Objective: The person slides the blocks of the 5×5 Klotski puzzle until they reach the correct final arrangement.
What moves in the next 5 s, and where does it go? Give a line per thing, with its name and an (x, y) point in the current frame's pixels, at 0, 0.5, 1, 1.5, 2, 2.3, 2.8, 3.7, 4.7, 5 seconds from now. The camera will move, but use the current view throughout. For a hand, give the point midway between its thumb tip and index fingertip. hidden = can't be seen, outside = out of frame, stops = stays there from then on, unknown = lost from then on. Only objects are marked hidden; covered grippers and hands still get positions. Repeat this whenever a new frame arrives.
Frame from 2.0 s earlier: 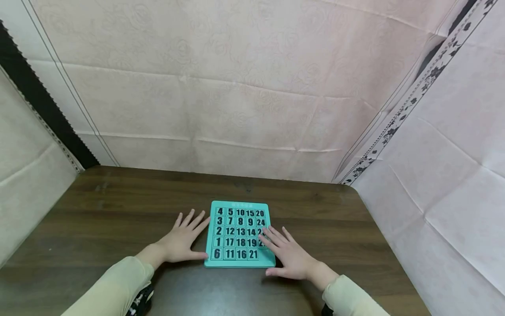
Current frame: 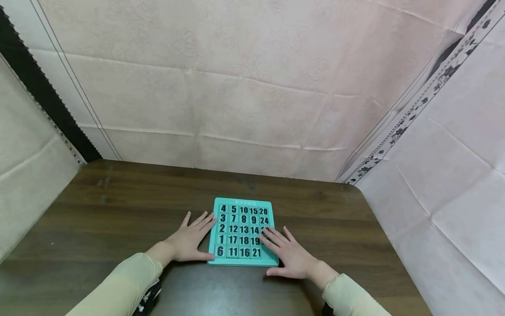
teal number tile 22: hidden hidden hidden (266, 242) (266, 242) (267, 246) (267, 251) stops

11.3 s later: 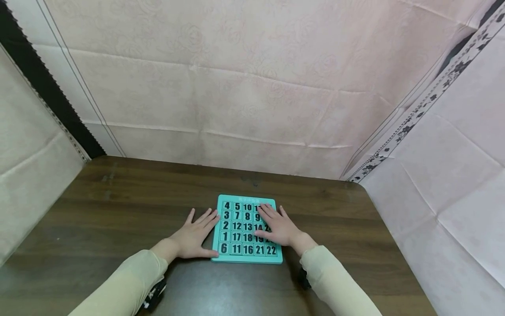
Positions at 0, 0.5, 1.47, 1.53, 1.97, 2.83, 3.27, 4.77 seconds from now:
teal number tile 10: (247, 207) (247, 207) (247, 207) (247, 207) (247, 207) (247, 207) hidden (258, 208)

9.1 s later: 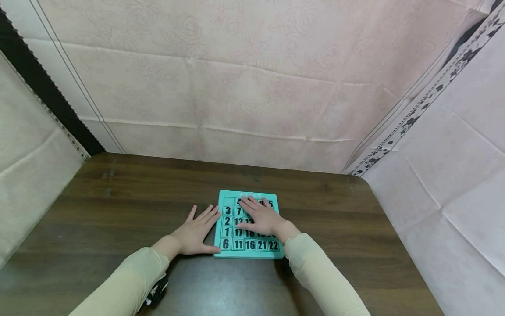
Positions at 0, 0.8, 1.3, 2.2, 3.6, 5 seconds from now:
teal number tile 2: (227, 221) (227, 221) (227, 221) (227, 221) hidden (228, 211)

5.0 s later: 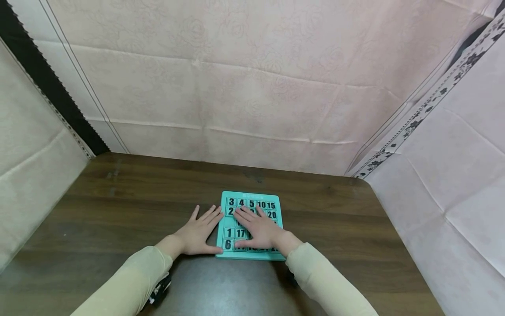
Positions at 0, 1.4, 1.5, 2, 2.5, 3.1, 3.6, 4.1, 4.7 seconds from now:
teal number tile 1: (229, 233) hidden hidden (230, 222) stops
teal number tile 6: (228, 245) (228, 245) (228, 245) (228, 245) (228, 243) (229, 241) (229, 237) (229, 232) (229, 232)

